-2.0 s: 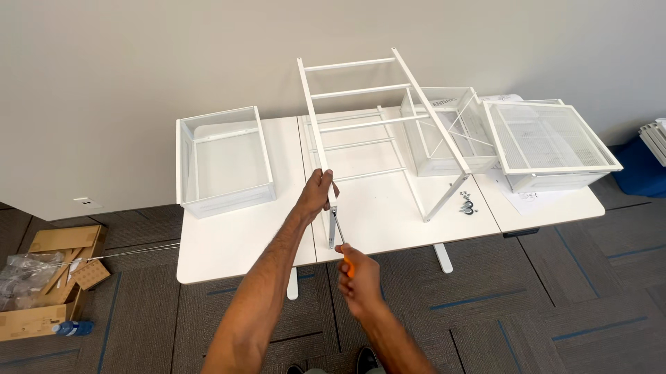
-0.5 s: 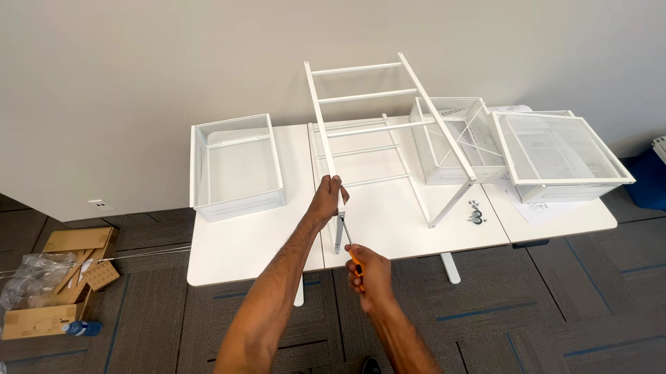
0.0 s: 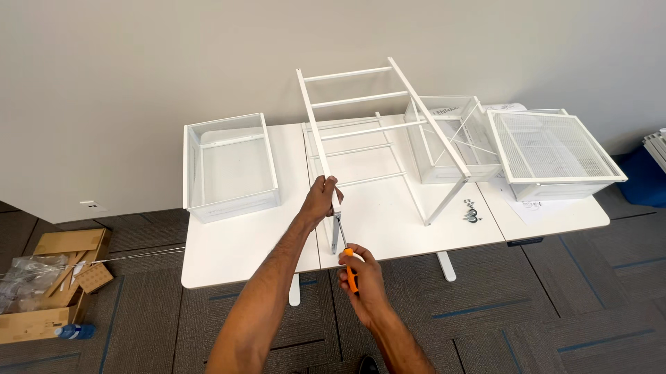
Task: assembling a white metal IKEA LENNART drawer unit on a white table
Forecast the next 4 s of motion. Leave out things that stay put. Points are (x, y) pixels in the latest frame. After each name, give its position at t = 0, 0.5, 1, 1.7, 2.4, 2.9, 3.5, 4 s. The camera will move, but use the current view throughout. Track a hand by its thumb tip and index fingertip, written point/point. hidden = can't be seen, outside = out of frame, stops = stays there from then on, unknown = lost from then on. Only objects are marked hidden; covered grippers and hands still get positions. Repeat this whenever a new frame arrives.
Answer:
orange-handled screwdriver: (348, 255) (369, 251) (355, 254) (348, 260) (347, 256) (347, 255) (350, 254) (352, 251)
left hand: (333, 175)/(335, 186) (341, 180)/(341, 193) (339, 185)/(338, 195) (339, 187)/(328, 200) stops
right hand: (344, 254)/(344, 252) (363, 259)/(370, 246) (352, 261)/(357, 249) (352, 256)/(340, 255) (347, 255)/(343, 256) (341, 259)/(347, 255) (351, 248)/(341, 255) (348, 259)/(353, 249)

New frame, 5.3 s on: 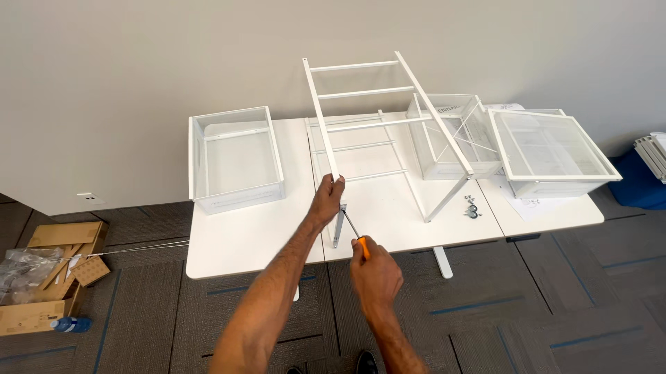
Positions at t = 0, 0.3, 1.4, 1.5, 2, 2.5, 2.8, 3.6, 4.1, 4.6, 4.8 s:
orange-handled screwdriver: (361, 241) (359, 244) (359, 245) (355, 248) (371, 254) (483, 213) (483, 176) (485, 210) (489, 244) (463, 218) (464, 214)
left hand: (342, 179)/(333, 192) (343, 179)/(333, 193) (342, 182)/(344, 186) (341, 182)/(343, 186) (340, 180)/(341, 184) (342, 192)/(338, 190) (335, 195)/(334, 193) (311, 219)/(310, 212) (438, 254)/(433, 253) (450, 253)/(446, 253) (437, 258)/(434, 259)
right hand: (356, 246)/(362, 247) (356, 240)/(355, 251) (358, 243)/(357, 245) (359, 241)/(350, 246) (374, 244)/(360, 250) (471, 211)/(469, 212) (473, 174)/(469, 178) (484, 202)/(473, 202) (484, 251)/(482, 246) (459, 230)/(459, 223) (460, 226)/(461, 214)

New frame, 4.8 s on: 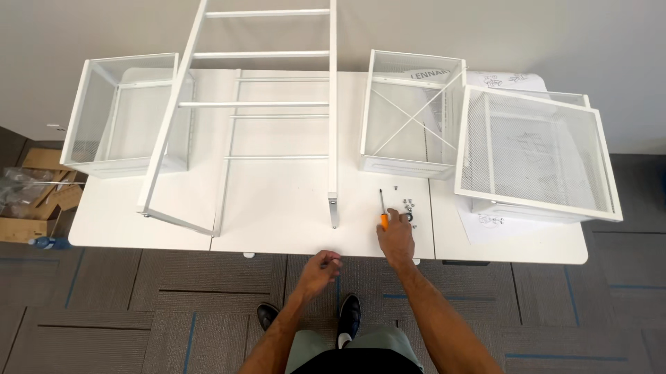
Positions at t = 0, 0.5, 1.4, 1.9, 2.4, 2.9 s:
white metal drawer unit frame: (262, 119) (262, 119) (258, 115) (252, 113) (258, 84) (261, 84)
left hand: (339, 262)/(341, 259) (312, 269)/(315, 267) (172, 150)/(191, 157) (164, 177)/(184, 184) (174, 198)/(194, 203) (168, 206)/(198, 210)
right hand: (381, 228)/(390, 212) (376, 238)/(387, 213) (350, 137)/(338, 156) (353, 158)/(335, 180) (355, 181)/(344, 170) (365, 140)/(345, 159)

